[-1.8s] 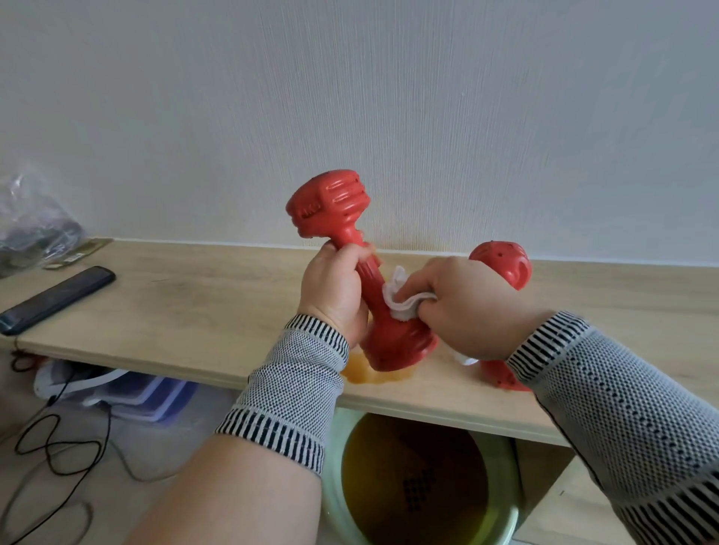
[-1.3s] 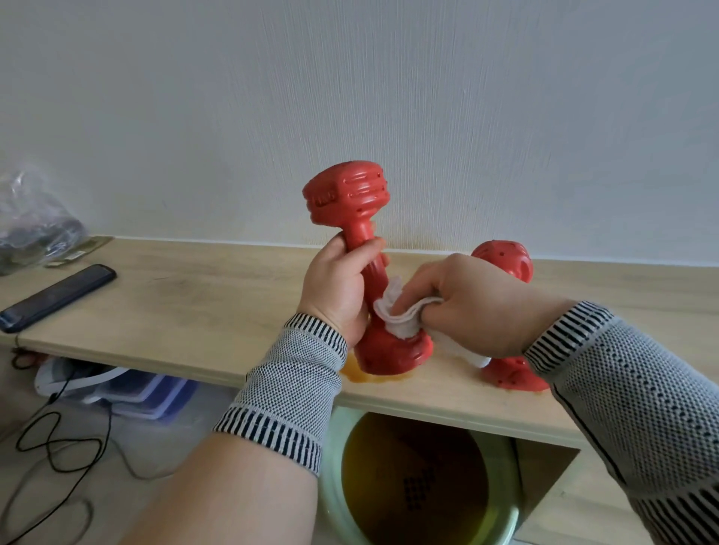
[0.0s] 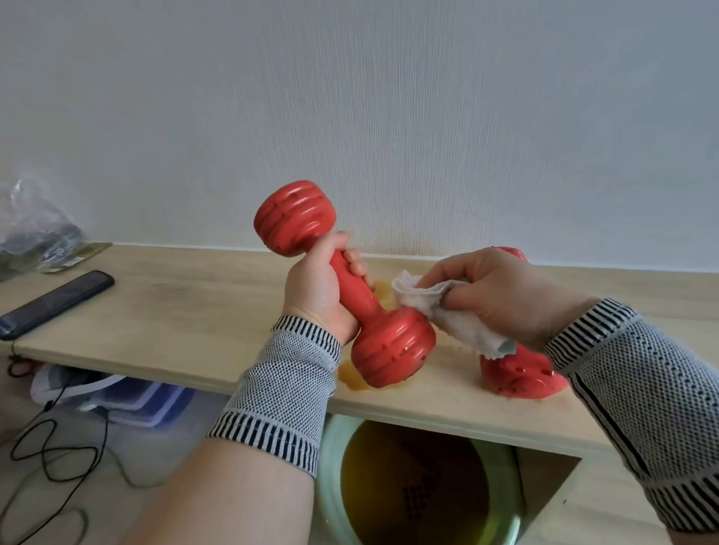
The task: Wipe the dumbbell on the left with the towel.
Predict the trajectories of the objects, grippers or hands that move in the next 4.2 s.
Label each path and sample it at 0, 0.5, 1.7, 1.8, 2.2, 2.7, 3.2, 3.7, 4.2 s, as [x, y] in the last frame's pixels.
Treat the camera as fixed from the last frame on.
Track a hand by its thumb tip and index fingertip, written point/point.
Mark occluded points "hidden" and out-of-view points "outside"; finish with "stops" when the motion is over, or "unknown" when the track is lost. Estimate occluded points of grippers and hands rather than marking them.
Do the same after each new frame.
red dumbbell: [346, 283] [331, 269] [325, 266] [329, 268] [331, 271] [341, 268] [327, 273] [343, 276] [343, 276]
white towel: [449, 312] [465, 291] [444, 297] [432, 301] [424, 303] [463, 273] [433, 318] [447, 315] [451, 321]
left hand: [353, 234]/[345, 242] [335, 257]/[323, 243] [340, 239]/[333, 246] [345, 241]/[339, 251] [346, 248]/[339, 253] [358, 246]/[349, 250] [344, 250]/[337, 254] [358, 252]/[350, 258] [360, 255]/[352, 259]
right hand: [431, 296]/[415, 301] [459, 262]/[440, 257] [425, 263]/[416, 257] [421, 277]/[400, 274] [414, 287]/[398, 293] [460, 235]/[473, 203] [406, 291]/[409, 292] [417, 279]/[433, 284] [418, 290]/[434, 292]

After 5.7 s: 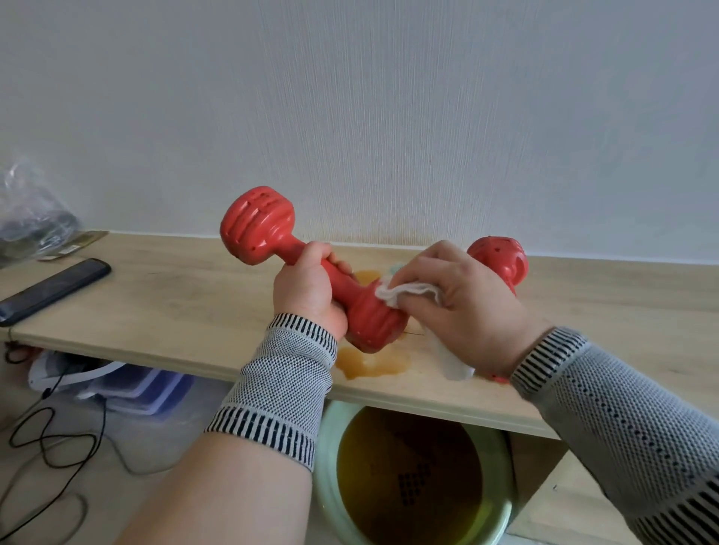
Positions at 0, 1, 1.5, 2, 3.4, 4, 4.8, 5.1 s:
red dumbbell: [320, 269] [330, 269] [322, 273] [330, 257] [336, 264] [339, 257] [333, 266] [330, 270]
white towel: [422, 306] [440, 311] [427, 311] [433, 304] [436, 304] [441, 305] [436, 307] [426, 311]
left hand: [338, 250]/[329, 254] [347, 249]/[339, 255] [339, 250]/[332, 255] [333, 228]/[336, 233] [337, 237]/[345, 249] [339, 230]/[341, 236] [332, 239]/[341, 248] [332, 243]/[341, 253]
right hand: [393, 295]/[384, 288] [405, 271]/[407, 274] [394, 282]/[388, 278] [399, 276]/[388, 268] [406, 280]/[398, 277] [408, 267]/[413, 268] [410, 272]/[407, 268] [401, 282]/[397, 275]

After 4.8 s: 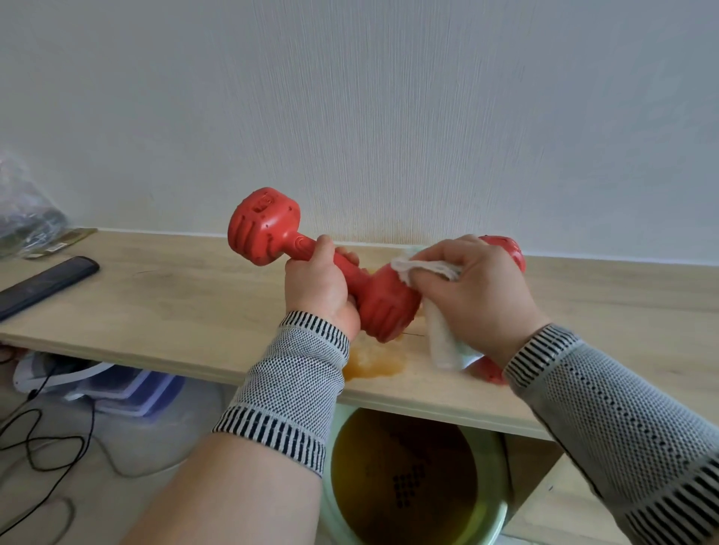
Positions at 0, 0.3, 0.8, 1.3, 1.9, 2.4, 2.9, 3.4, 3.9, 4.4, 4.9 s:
white towel: [434, 306] [423, 310] [408, 306] [411, 303] [420, 301] [443, 295] [408, 294] [437, 301] [445, 304] [406, 294] [423, 297]
right hand: [407, 269]/[404, 266] [398, 279]/[394, 272] [383, 296]/[373, 286] [394, 299]/[380, 291] [403, 289]/[388, 283] [436, 254]/[421, 241] [394, 285]/[379, 280] [416, 271]/[400, 268] [428, 267]/[409, 265] [397, 289]/[381, 289] [405, 274]/[389, 263]

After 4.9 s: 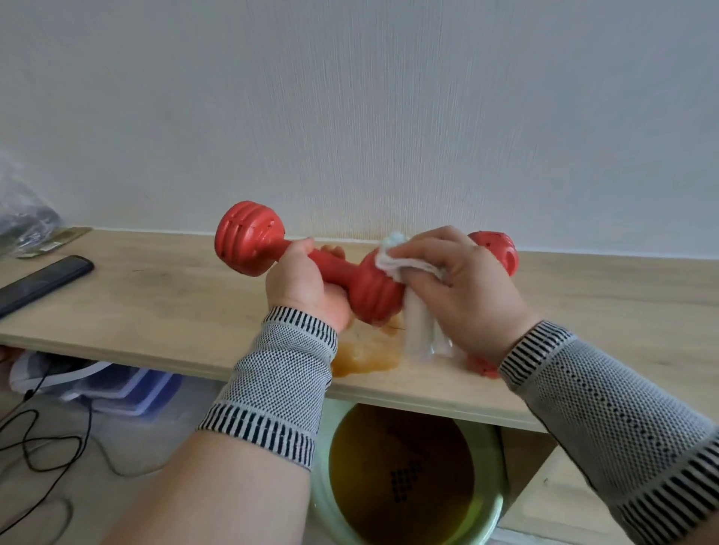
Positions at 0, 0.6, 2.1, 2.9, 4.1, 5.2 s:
red dumbbell: [315, 262] [322, 255] [334, 257] [335, 248] [317, 254] [308, 263]
white towel: [417, 292] [403, 289] [441, 304] [455, 288] [416, 305] [397, 299]
left hand: [323, 240]/[324, 241] [325, 231]/[327, 236] [339, 233]/[342, 240] [339, 218]/[341, 231] [329, 236]/[334, 243] [322, 243]/[324, 245]
right hand: [399, 269]/[383, 259] [392, 284]/[379, 278] [406, 259]/[417, 265] [424, 234]/[424, 252] [388, 273]/[382, 269] [378, 292]/[367, 287]

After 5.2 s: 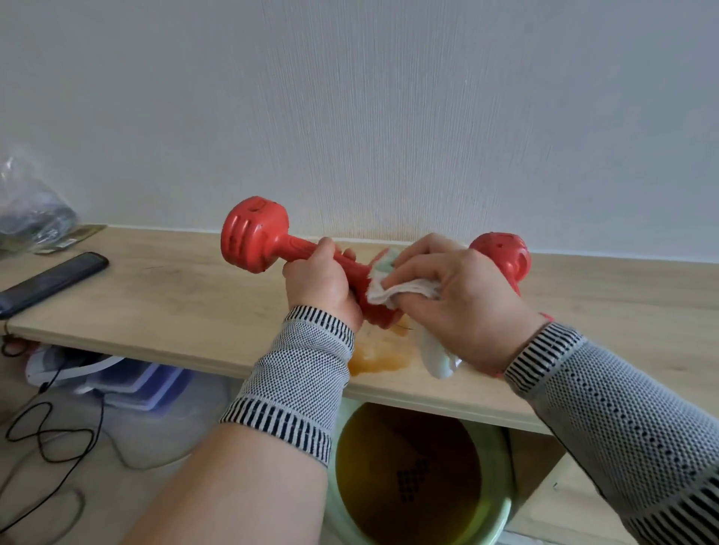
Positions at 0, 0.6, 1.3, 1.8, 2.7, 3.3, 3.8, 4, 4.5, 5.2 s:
red dumbbell: [320, 262] [322, 257] [315, 260] [312, 268] [326, 263] [322, 268] [329, 266] [336, 261] [336, 261] [346, 252]
white towel: [410, 299] [387, 273] [389, 270] [386, 277] [416, 267] [386, 276] [424, 285] [430, 269] [406, 247] [412, 250]
left hand: [334, 242]/[336, 244] [325, 242]/[337, 239] [326, 224]/[359, 231] [335, 238]/[359, 233] [335, 228]/[356, 217] [340, 231]/[363, 220] [345, 231]/[353, 216] [355, 232]/[367, 221] [366, 223]/[363, 233] [367, 234]/[367, 243]
right hand: [391, 291]/[380, 286] [395, 288]/[374, 273] [382, 268]/[374, 256] [382, 278]/[373, 267] [400, 242]/[392, 225] [376, 276]/[370, 262] [419, 252]/[415, 242] [421, 242]/[411, 228] [412, 259]/[398, 237] [424, 243]/[400, 242]

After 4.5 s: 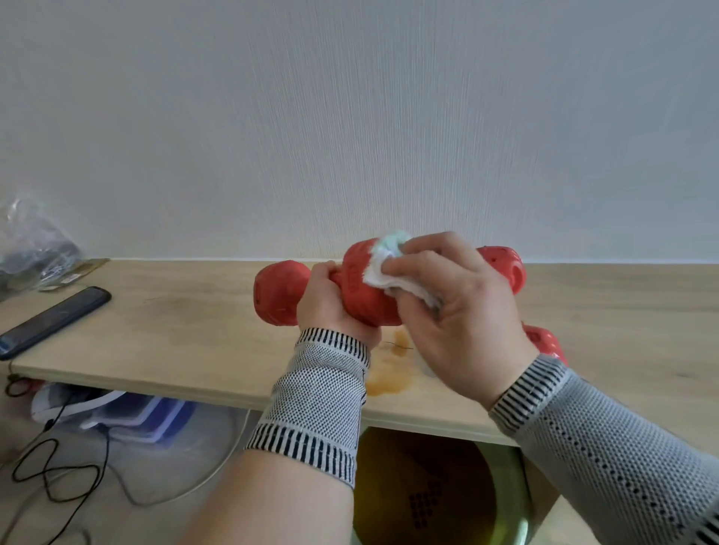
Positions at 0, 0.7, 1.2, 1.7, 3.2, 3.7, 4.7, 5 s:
red dumbbell: [329, 287] [337, 278] [337, 282] [327, 282] [369, 259] [364, 274] [342, 276] [344, 273]
white towel: [393, 272] [399, 274] [380, 309] [430, 321] [407, 281] [463, 318] [388, 293] [387, 290]
left hand: [355, 248]/[355, 256] [358, 259]/[357, 268] [359, 269]/[356, 280] [343, 248]/[353, 248] [381, 237]/[381, 244] [361, 239]/[364, 254] [374, 263]/[380, 258] [363, 248]/[361, 260]
right hand: [399, 283]/[384, 263] [410, 268]/[387, 267] [400, 298]/[375, 307] [431, 279]/[402, 284] [422, 272]/[410, 277] [441, 232]/[411, 257] [376, 321]/[367, 287] [388, 293]/[376, 280]

